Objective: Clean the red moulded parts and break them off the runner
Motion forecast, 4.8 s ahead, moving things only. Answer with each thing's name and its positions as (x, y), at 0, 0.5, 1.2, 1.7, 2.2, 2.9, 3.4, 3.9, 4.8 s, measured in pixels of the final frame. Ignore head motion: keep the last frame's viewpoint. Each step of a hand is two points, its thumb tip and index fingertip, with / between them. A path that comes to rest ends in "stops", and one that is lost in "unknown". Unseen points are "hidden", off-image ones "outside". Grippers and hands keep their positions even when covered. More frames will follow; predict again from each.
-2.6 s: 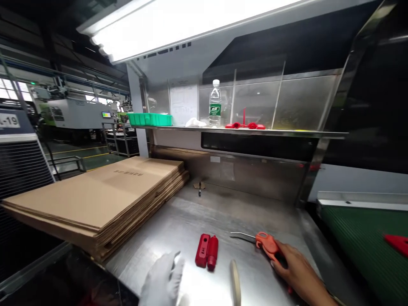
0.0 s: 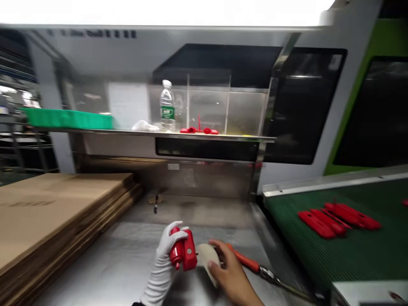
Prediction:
pair of red moulded parts: (183, 249) (201, 247) (201, 249) (194, 251) (192, 256) (178, 246) (171, 244) (170, 242) (178, 238)
orange air blow gun: (235, 254) (235, 254) (235, 254) (235, 254) (235, 254) (235, 254) (238, 247) (242, 241) (231, 242)
beige half-round pad: (208, 259) (219, 265) (223, 249) (225, 236) (201, 267) (204, 275) (206, 280) stops
left hand: (186, 243)/(186, 237) (199, 242)/(196, 229) (196, 242)/(194, 233) (187, 235)/(189, 236) (199, 245)/(182, 236) (168, 235)/(175, 234) (160, 232)/(168, 229) (159, 230)/(167, 225) (182, 223)/(181, 217)
right hand: (210, 267)/(207, 245) (214, 257)/(211, 242) (224, 267)/(212, 242) (226, 250)/(227, 231) (208, 268)/(203, 249) unknown

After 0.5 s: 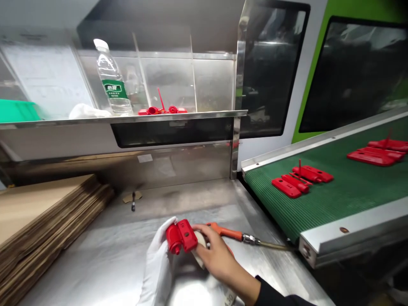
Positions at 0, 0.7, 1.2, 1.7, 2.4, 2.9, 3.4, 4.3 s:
pair of red moulded parts: (181, 236) (182, 238) (174, 242) (172, 248) (155, 242) (147, 243) (146, 241) (156, 234)
orange air blow gun: (218, 230) (218, 230) (218, 230) (218, 230) (218, 230) (221, 224) (224, 217) (214, 221)
beige half-round pad: (200, 248) (201, 233) (201, 220) (178, 259) (186, 263) (190, 265) stops
left hand: (176, 233)/(173, 220) (175, 233)/(173, 224) (163, 229)/(167, 229) (177, 236)/(159, 231) (141, 235)/(150, 231) (130, 234)/(141, 229) (130, 232)/(141, 223) (158, 218)/(157, 212)
right hand: (195, 242)/(190, 229) (206, 248)/(191, 228) (205, 233)/(204, 214) (188, 255)/(182, 238) unknown

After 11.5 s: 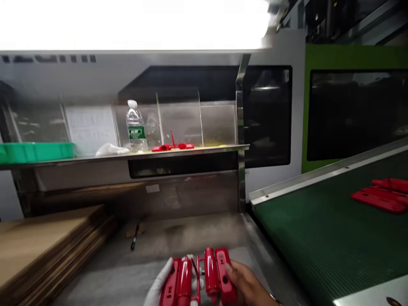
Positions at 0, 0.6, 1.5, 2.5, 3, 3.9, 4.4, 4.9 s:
red moulding with runner: (198, 279) (215, 280) (205, 272) (213, 284) (201, 276) (206, 279) (208, 286) (188, 277)
left hand: (179, 261)/(192, 260) (174, 265)/(198, 260) (174, 268)/(191, 266) outside/(200, 262) (180, 302)/(194, 275) (183, 293)/(192, 272) (186, 286)/(199, 276) (177, 273)/(181, 277)
right hand: (229, 267)/(216, 275) (238, 256)/(232, 271) (235, 263)/(229, 274) (236, 266)/(234, 251) (240, 273)/(231, 259) (237, 278)/(225, 261) (233, 275)/(226, 259) (235, 292)/(228, 289)

